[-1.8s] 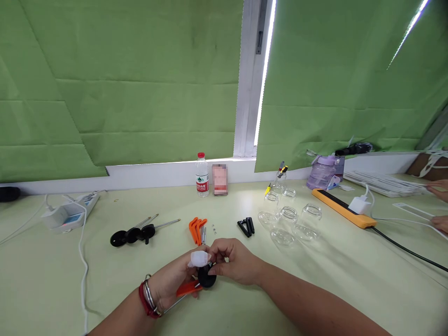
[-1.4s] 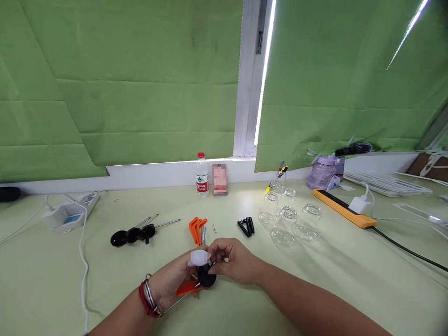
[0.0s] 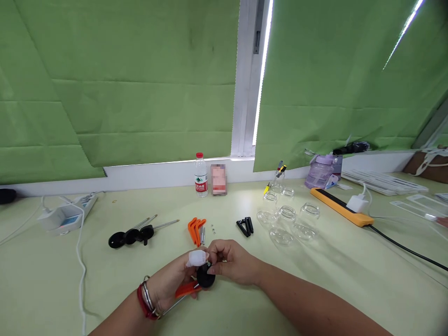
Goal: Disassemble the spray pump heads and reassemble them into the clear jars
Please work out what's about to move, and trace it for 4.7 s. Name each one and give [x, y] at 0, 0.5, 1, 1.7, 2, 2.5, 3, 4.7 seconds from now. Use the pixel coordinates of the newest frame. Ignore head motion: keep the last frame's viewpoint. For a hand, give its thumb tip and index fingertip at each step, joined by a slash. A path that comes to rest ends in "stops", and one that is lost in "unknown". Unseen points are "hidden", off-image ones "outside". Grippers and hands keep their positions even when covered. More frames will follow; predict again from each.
black pump head with orange trigger: [202, 278] [202, 277] [202, 279] [205, 243] [198, 244] [192, 244] [171, 239] [167, 238]
black pump cap with tube: [148, 232] [148, 232] [148, 232] [148, 232] [148, 232] [148, 232] [148, 232] [139, 229]
left hand: [208, 255]/[211, 262] [208, 253]/[212, 263] [207, 255]/[211, 266] [217, 271]/[201, 227] [204, 243]/[201, 226] [197, 240]/[195, 224] [170, 232]/[170, 225] [149, 233]/[148, 225]
right hand: [207, 275]/[212, 264] [206, 275]/[210, 263] [206, 276]/[208, 263] [210, 257]/[210, 263] [214, 257]/[217, 263] [213, 257]/[210, 259] [217, 256]/[211, 251] unknown

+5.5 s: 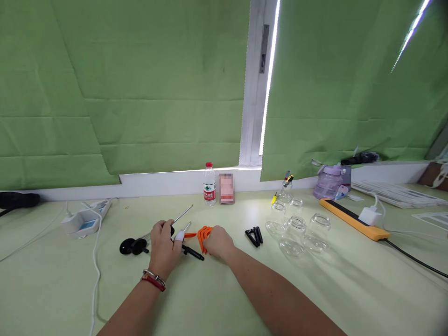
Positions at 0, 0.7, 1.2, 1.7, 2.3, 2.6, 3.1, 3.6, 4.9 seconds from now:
black pump cap with tube: [171, 230] [197, 235] [213, 241] [216, 243] [216, 244] [217, 244] [216, 245] [215, 250] [217, 254]
orange trigger lever: [203, 239] [244, 241] [247, 237] [246, 240] [249, 241] [246, 244] [245, 243] [238, 248] [232, 252]
left hand: [180, 231]/[175, 221] [200, 249]/[208, 232] [209, 258]/[220, 238] [215, 263]/[223, 240] [214, 261]/[227, 240] [218, 269]/[228, 242] [215, 253]/[215, 235] [219, 258]/[217, 244] [221, 258]/[221, 246]
right hand: [208, 245]/[209, 240] [248, 250]/[244, 245] [252, 238]/[245, 234] [251, 236]/[241, 239] [253, 236]/[244, 235] [249, 241]/[243, 234] [248, 244]/[243, 236] [243, 248]/[240, 249] [240, 255]/[238, 267]

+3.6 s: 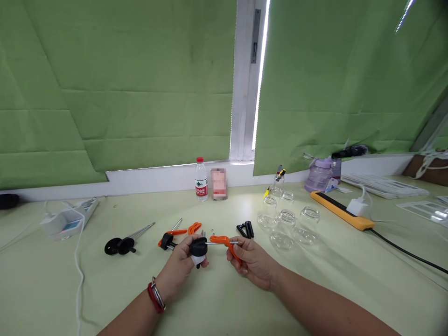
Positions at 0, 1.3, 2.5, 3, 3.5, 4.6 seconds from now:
black pump cap with tube: [199, 247] [201, 252] [200, 259] [183, 241] [185, 243] [200, 256]
orange trigger lever: [227, 244] [221, 248] [214, 252] [194, 231] [195, 232] [210, 247]
left hand: [207, 254]/[206, 241] [209, 255]/[209, 242] [198, 243]/[208, 244] [180, 231]/[189, 231] [180, 230]/[190, 232] [196, 240]/[206, 240]
right hand: [232, 244]/[229, 245] [228, 251]/[227, 263] [224, 258]/[222, 266] [217, 262]/[208, 261] [212, 257]/[212, 258] [202, 302]/[197, 307]

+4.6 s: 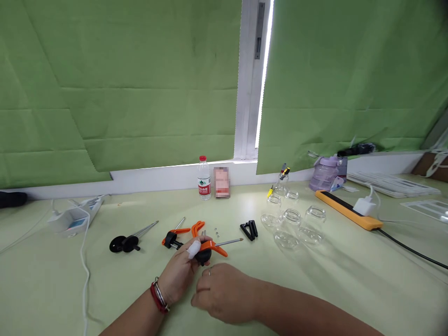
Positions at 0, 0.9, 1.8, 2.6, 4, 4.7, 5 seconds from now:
black pump cap with tube: [204, 255] [215, 263] [214, 264] [210, 258] [202, 244] [199, 243] [198, 242]
orange trigger lever: [214, 246] [213, 254] [210, 256] [206, 251] [205, 232] [202, 229] [201, 228]
black nozzle tube: hidden hidden hidden hidden [242, 226] [236, 238] [228, 240]
small metal spring: hidden [212, 242] [210, 250] hidden [210, 255] [207, 253] [205, 243]
left hand: [200, 239]/[210, 239] [211, 246]/[218, 252] [210, 247]/[219, 252] [205, 242]/[211, 241] [208, 246]/[209, 244] [204, 242]/[205, 238] [203, 242]/[205, 238]
right hand: [207, 301]/[202, 306] [213, 237]/[210, 235] [211, 247]/[207, 248] [211, 267]/[201, 254] [246, 227]/[245, 227] [234, 235]/[229, 234] [229, 242]/[223, 240]

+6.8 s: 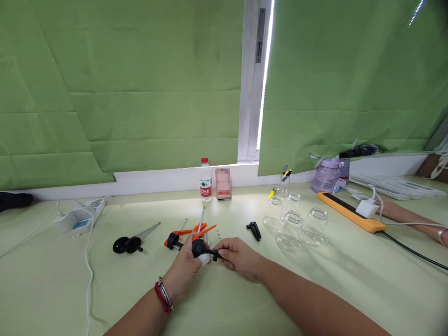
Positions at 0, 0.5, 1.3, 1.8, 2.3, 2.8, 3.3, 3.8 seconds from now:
black pump cap with tube: [199, 247] [199, 245] [206, 238] [206, 242] [209, 243] [210, 245] [202, 244] [215, 272]
orange trigger lever: [205, 231] [206, 234] hidden hidden hidden hidden [193, 262] [200, 297]
black nozzle tube: [218, 256] [214, 258] [220, 271] [219, 273] [220, 278] [219, 277] [209, 279] hidden
left hand: [210, 258]/[208, 244] [207, 253]/[198, 230] [225, 283]/[204, 227] [225, 285]/[211, 229] [221, 290]/[221, 234] [221, 292]/[217, 235] [217, 296]/[204, 230] [208, 270]/[218, 246]
right hand: [216, 252]/[213, 254] [211, 252]/[209, 255] [212, 251]/[208, 254] [212, 250]/[207, 257] [211, 245]/[204, 263] [211, 244]/[203, 258] [228, 223]/[224, 234] [229, 237]/[223, 233]

